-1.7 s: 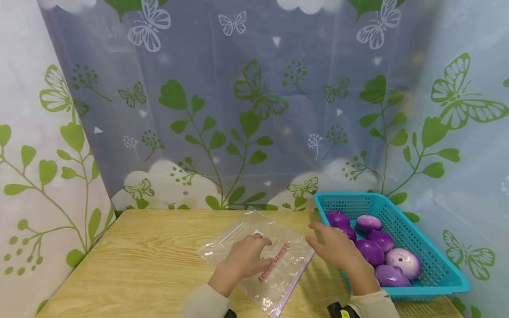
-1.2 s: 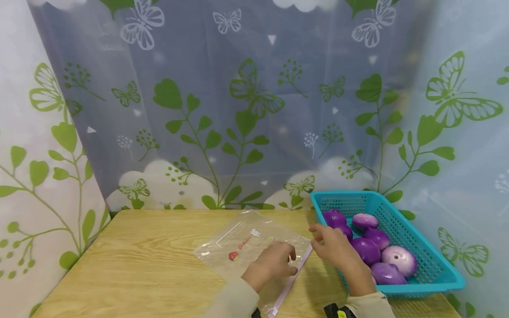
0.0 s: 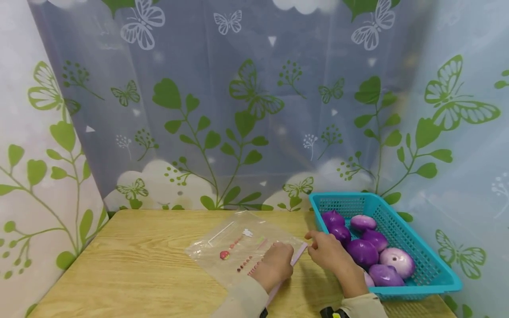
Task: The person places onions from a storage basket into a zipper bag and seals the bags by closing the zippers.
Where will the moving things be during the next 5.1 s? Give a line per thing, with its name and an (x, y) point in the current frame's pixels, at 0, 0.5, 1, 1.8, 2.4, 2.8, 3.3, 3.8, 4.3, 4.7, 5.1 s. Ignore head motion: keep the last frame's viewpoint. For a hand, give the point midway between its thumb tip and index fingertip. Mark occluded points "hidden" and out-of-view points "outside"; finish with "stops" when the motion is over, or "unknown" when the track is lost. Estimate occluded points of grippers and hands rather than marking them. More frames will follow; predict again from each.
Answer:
clear zipper bag with pink zip: (247, 257) (245, 257) (250, 259) (255, 257) (243, 249) (239, 243) (247, 258) (238, 246) (236, 251) (237, 258) (249, 263)
left hand: (287, 259) (285, 259) (285, 251) (276, 242) (282, 231) (282, 224) (274, 235) (279, 224) (275, 221) (267, 214) (264, 220)
right hand: (304, 239) (302, 242) (298, 247) (296, 247) (292, 250) (291, 250) (285, 246) (288, 255) (284, 250) (284, 240) (287, 238)

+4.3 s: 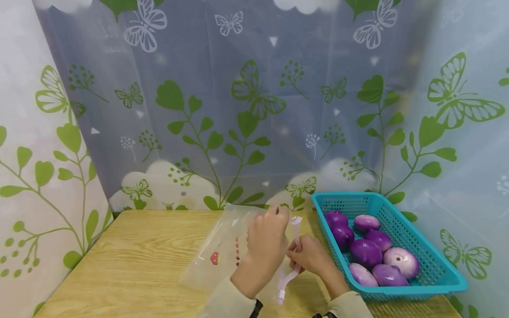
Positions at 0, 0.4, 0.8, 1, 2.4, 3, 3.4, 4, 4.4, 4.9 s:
clear zipper bag with pink zip: (239, 251) (240, 257) (252, 262) (252, 261) (252, 262) (251, 264) (250, 266) (247, 268) (244, 270) (243, 270)
left hand: (277, 221) (269, 214) (266, 220) (266, 222) (270, 227) (267, 229) (265, 232) (258, 233) stops
right hand: (287, 250) (287, 240) (289, 237) (290, 238) (286, 238) (285, 240) (284, 241) (280, 244) stops

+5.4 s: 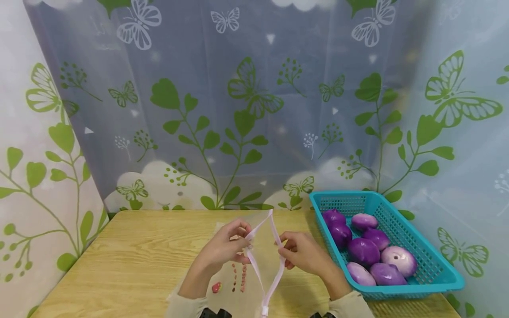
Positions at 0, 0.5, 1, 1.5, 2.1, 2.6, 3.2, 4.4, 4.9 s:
clear zipper bag with pink zip: (240, 271) (240, 265) (238, 262) (235, 261) (233, 262) (233, 261) (235, 258) stops
right hand: (276, 244) (278, 236) (284, 227) (299, 208) (317, 203) (322, 204) (327, 204) (333, 220) (332, 221)

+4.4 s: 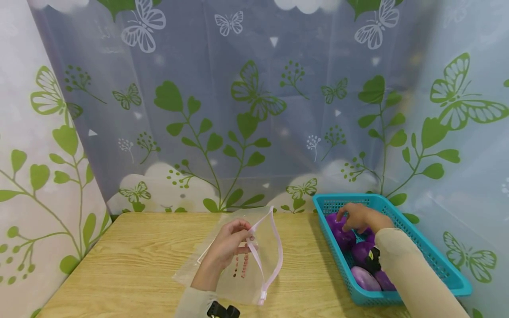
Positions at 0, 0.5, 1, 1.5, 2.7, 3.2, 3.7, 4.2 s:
purple onion: (345, 238) (345, 238) (345, 238) (345, 238) (347, 240) (347, 232) (340, 215) (318, 216)
right hand: (337, 223) (335, 224) (335, 226) (333, 227) (330, 230) (330, 221) (327, 205) (307, 208)

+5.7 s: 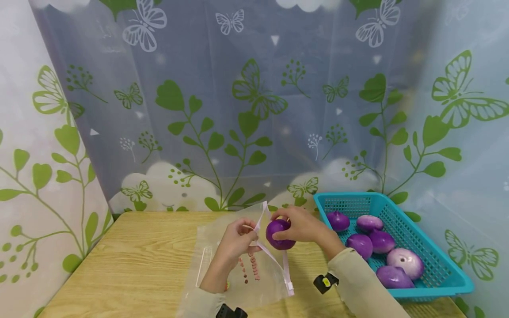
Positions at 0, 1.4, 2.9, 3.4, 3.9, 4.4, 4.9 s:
purple onion: (281, 234) (277, 243) (262, 248) (254, 252) stops
left hand: (258, 227) (257, 226) (254, 222) (251, 219) stops
right hand: (272, 226) (268, 233) (272, 234) (269, 236) (293, 214) (313, 206) (331, 207)

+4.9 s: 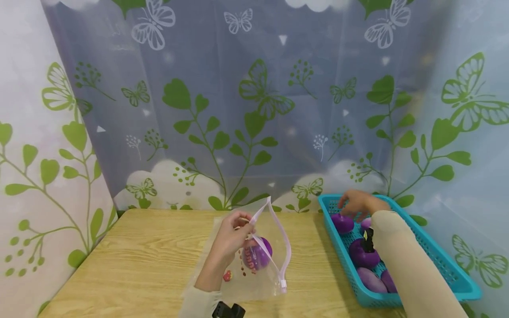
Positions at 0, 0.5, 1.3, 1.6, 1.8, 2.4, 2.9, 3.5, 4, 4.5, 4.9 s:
purple onion: (343, 223) (343, 223) (340, 221) (340, 220) (340, 220) (342, 223) (347, 214) (335, 205) (314, 207) (298, 213) (286, 221)
right hand: (335, 209) (342, 210) (337, 211) (336, 209) (335, 210) (333, 214) (340, 203) (329, 195) (308, 198) (292, 205) (279, 213)

